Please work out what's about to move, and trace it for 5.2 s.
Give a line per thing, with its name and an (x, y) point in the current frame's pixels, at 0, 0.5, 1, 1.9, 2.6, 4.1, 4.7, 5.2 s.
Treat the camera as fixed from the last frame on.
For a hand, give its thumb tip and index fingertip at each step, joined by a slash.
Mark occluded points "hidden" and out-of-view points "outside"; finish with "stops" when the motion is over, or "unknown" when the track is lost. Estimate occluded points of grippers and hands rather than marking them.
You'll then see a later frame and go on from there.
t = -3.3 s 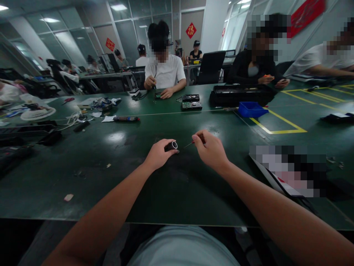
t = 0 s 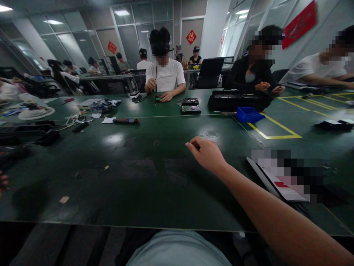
small black cylindrical device with silver ring: hidden hidden (28, 161) (168, 143) (172, 150) stops
right hand: (187, 144)/(190, 148) (187, 144)/(190, 148) (187, 145)/(190, 148) (184, 148)/(188, 150) (193, 141)/(192, 141) (192, 140)/(191, 140) (200, 132)/(198, 137) (195, 138)/(193, 141)

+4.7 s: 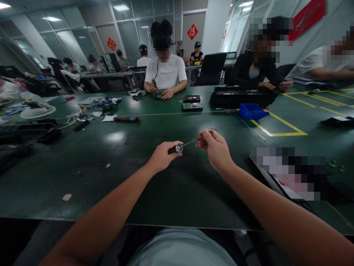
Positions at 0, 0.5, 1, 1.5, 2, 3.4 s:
small black cylindrical device with silver ring: (176, 149) (175, 150) (175, 149) (173, 148) (171, 141) (152, 139)
left hand: (181, 154)/(183, 144) (181, 154)/(183, 144) (180, 154)/(182, 144) (178, 152)/(179, 143) (181, 140)/(178, 142) (157, 132)/(159, 133)
right hand: (203, 130)/(200, 135) (198, 135)/(195, 139) (197, 137)/(196, 140) (198, 136)/(197, 138) (196, 134)/(200, 142) (195, 136)/(196, 142)

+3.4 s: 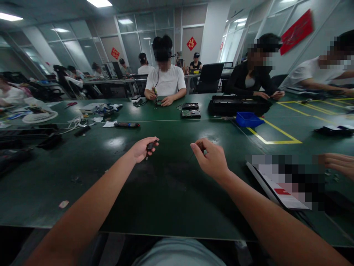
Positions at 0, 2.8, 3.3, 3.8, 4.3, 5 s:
small black cylindrical device with silver ring: (151, 146) hidden hidden (58, 156) (142, 147) (175, 158)

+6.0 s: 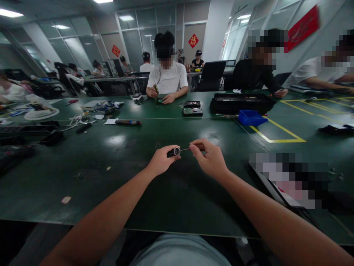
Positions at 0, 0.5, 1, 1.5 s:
right hand: (191, 146)/(190, 147) (194, 144)/(193, 142) (201, 135)/(198, 141) (196, 140)/(194, 143)

